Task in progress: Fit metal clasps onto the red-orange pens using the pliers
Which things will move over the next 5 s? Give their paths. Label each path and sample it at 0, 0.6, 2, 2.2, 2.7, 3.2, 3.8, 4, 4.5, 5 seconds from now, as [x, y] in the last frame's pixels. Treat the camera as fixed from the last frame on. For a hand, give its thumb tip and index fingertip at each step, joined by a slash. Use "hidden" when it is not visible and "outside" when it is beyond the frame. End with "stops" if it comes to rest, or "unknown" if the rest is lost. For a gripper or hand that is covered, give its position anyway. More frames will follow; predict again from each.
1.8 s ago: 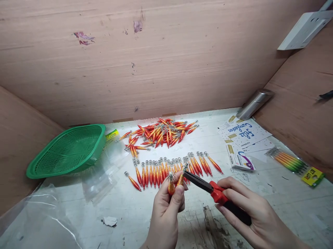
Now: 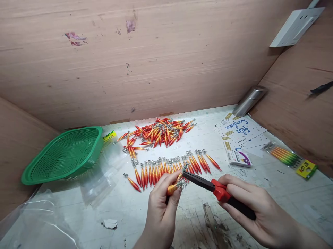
red and black pliers: [220, 192] [219, 192] hidden hidden hidden hidden [248, 194] stops
red-orange pen-shaped lure: [174, 188] [166, 177] [121, 189] [118, 190] [128, 184] stops
red-orange pen-shaped lure: [180, 178] [179, 177] [219, 158] [217, 160] [221, 156] stops
red-orange pen-shaped lure: hidden hidden hidden hidden hidden hidden [126, 154] [116, 153] [168, 185] [167, 190]
red-orange pen-shaped lure: hidden hidden hidden hidden hidden hidden [178, 169] [186, 180] [178, 184] [178, 187]
left hand: [179, 185]/[181, 175] [179, 180]/[181, 178] [131, 185]/[131, 180] [120, 190]/[116, 187] [131, 147]/[128, 145] [130, 145]/[131, 142] [131, 141]/[129, 140] [122, 147]/[122, 148] [172, 194]/[168, 185] [174, 199]/[175, 196]
right hand: [222, 202]/[222, 207] [222, 201]/[225, 209] [218, 162]/[218, 166] [221, 160]/[223, 169] [142, 156]/[142, 153] [130, 160]/[125, 158] [172, 168]/[172, 172] [185, 178]/[185, 174] [178, 187]/[179, 183] [180, 193]/[178, 188]

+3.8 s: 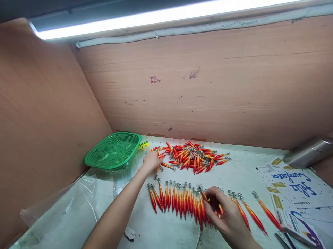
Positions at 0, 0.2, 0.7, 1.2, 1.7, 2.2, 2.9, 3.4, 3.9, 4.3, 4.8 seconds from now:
red-orange pen-shaped lure: [158, 166] [152, 162] [203, 216] [205, 222] [159, 204] [155, 199] [154, 205] stops
red-orange pen-shaped lure: [214, 204] [221, 222] [218, 222] [218, 225] [243, 211] hidden hidden hidden [264, 209] stops
red-orange pen-shaped lure: hidden hidden hidden hidden hidden hidden hidden [196, 149] [219, 207] [219, 212] [222, 213]
red-orange pen-shaped lure: hidden hidden hidden hidden hidden hidden [215, 159] [221, 158] [229, 210] [229, 215] [231, 216]
left hand: [162, 156]/[160, 154] [156, 158]/[155, 159] [207, 230]/[199, 218] [212, 237]/[210, 235] [165, 213]/[159, 210] [160, 198]/[157, 199] [199, 162]/[195, 159] [202, 151]/[199, 150] [227, 222]/[224, 217] [228, 229]/[221, 221] [234, 233]/[220, 226]
right hand: [205, 200]/[205, 204] [220, 219]/[218, 215] [215, 225]/[212, 221] [217, 233]/[211, 227] [240, 214]/[236, 213] [241, 190]/[243, 189] [211, 161]/[212, 156] [217, 158]/[216, 157] [235, 217]/[226, 213] [234, 228]/[226, 219] [235, 227]/[226, 219]

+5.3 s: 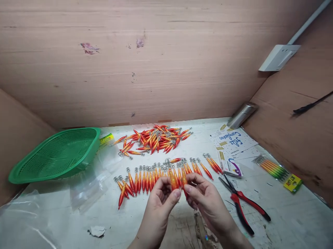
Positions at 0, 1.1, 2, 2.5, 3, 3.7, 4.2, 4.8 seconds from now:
red and black pliers: [239, 199] [239, 199] [211, 200] [205, 200] [203, 198] [202, 198] [203, 199] [204, 201]
red-orange pen-shaped lure: [173, 180] [178, 189] [166, 184] [163, 183] [163, 185] [165, 182] [166, 180] [164, 183]
red-orange pen-shaped lure: [184, 181] [199, 184] [190, 182] [187, 181] [186, 181] [188, 181] stops
left hand: [181, 190]/[176, 184] [203, 193]/[183, 198] [196, 190]/[173, 194] [192, 189]/[169, 193] [191, 190]/[171, 195] [192, 189]/[171, 194] [194, 189]/[172, 190] [194, 191]/[171, 193]
right hand: [186, 182]/[184, 182] [217, 192]/[218, 186] [207, 209]/[202, 211] [202, 209]/[198, 215] [201, 208]/[197, 211] [200, 208]/[193, 206] [202, 206]/[195, 211] [203, 211]/[198, 215]

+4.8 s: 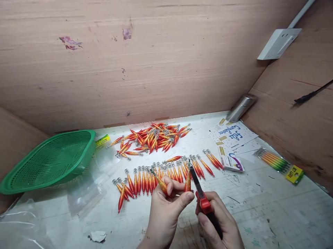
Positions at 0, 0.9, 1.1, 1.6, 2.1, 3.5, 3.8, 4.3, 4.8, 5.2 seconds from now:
red and black pliers: [204, 203] [198, 198] [198, 199] [198, 198] [199, 197] [202, 198] [201, 202] [207, 201] [203, 203] [202, 203]
red-orange pen-shaped lure: [188, 183] [182, 178] [183, 178] [184, 179] [186, 179] [186, 179] [186, 180] stops
left hand: [194, 192]/[170, 195] [187, 187]/[165, 190] [189, 188]/[166, 191] [190, 187]/[169, 193] [191, 188]/[171, 191] [191, 190]/[170, 190] [191, 192]/[170, 192] stops
right hand: [203, 212]/[199, 216] [198, 206]/[192, 211] [197, 207]/[192, 212] [198, 205]/[191, 205] [200, 203]/[191, 200] [202, 207]/[198, 213] [200, 210]/[196, 214] [202, 211]/[198, 211] [199, 211]/[197, 217] [199, 212]/[197, 218]

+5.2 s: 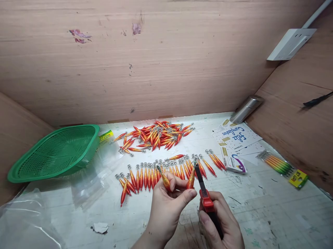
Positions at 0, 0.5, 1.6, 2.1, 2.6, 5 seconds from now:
red and black pliers: [207, 201] [209, 202] [202, 205] [200, 206] [220, 199] [251, 204]
red-orange pen-shaped lure: [165, 181] [164, 177] [160, 179] [161, 179] [163, 175] [154, 206]
red-orange pen-shaped lure: [191, 180] [185, 182] [186, 182] [187, 183] [184, 184] [218, 161]
left hand: [197, 190]/[172, 191] [194, 184]/[171, 188] [192, 187]/[167, 190] [194, 188]/[167, 190] [195, 186]/[170, 187] [155, 210]/[151, 211]
right hand: [202, 209]/[200, 216] [198, 213]/[198, 217] [199, 213]/[193, 214] [197, 214]/[193, 216] [198, 208]/[198, 211] [244, 201]/[251, 205]

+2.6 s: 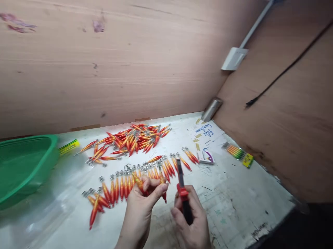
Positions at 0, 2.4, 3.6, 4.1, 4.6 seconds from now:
red and black pliers: [183, 194] [216, 189] hidden [209, 188] [209, 188]
red-orange pen-shaped lure: [138, 181] [133, 216] hidden hidden hidden
red-orange pen-shaped lure: [163, 185] [190, 157] stops
red-orange pen-shaped lure: [154, 160] [154, 160] [150, 160] [154, 144] [140, 171]
left hand: [169, 185]/[147, 192] [134, 219]/[130, 222] [119, 159]/[122, 156] [123, 143]/[120, 139] [142, 170]/[148, 166]
right hand: [174, 206]/[174, 208] [215, 188]/[220, 190] [148, 160]/[148, 156] [150, 147]/[151, 145] [148, 166]/[150, 167]

